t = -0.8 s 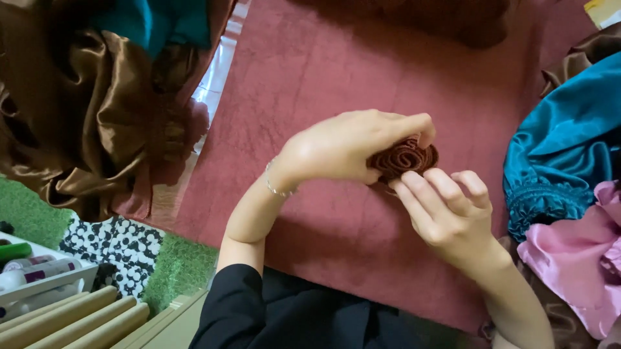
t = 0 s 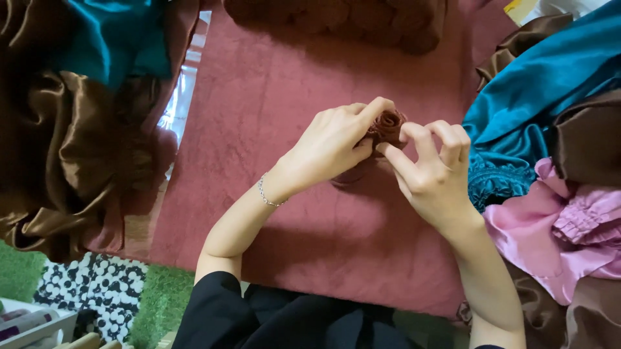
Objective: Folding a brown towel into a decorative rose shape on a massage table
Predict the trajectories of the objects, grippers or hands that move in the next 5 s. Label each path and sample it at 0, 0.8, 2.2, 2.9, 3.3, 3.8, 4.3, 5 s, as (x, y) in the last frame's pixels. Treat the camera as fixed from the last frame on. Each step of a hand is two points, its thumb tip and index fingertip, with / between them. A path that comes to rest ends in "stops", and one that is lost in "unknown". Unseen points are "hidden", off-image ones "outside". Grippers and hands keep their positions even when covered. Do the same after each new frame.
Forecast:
rolled brown towel: (374, 147) (373, 148) (392, 175) (397, 189) (336, 81) (348, 98) (383, 102) (368, 89)
left hand: (366, 144)/(386, 114) (367, 138)/(389, 109) (418, 183)/(432, 136) (450, 172)/(451, 147) (284, 25)/(308, 15) (313, 68)/(327, 45) (371, 68)/(378, 54) (305, 42)/(306, 6)
right hand: (393, 147)/(389, 149) (384, 151)/(389, 148) (443, 116)/(435, 131) (436, 110)/(430, 80) (497, 90)/(462, 82) (415, 150)/(398, 89) (377, 150)/(402, 95) (383, 151)/(400, 101)

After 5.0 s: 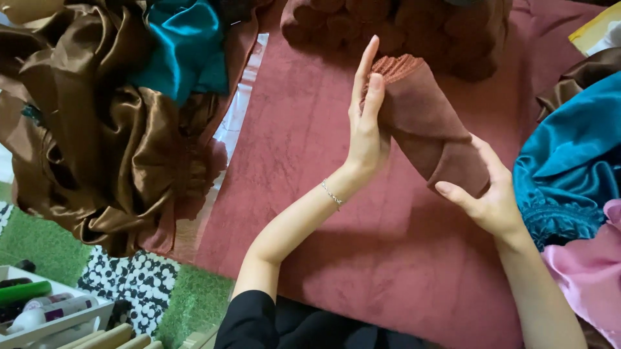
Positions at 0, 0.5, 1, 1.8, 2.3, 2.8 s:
rolled brown towel: (430, 124) (431, 120) (421, 128) (416, 138) (471, 156) (521, 171)
left hand: (374, 80)/(375, 44) (356, 72)/(392, 39) (366, 69)/(391, 55) (384, 73)/(409, 71) (407, 99)/(408, 100) (453, 144)/(454, 89)
right hand: (439, 184)/(459, 135) (468, 161)/(447, 147) (452, 165)/(426, 154) (448, 176)/(407, 158) unknown

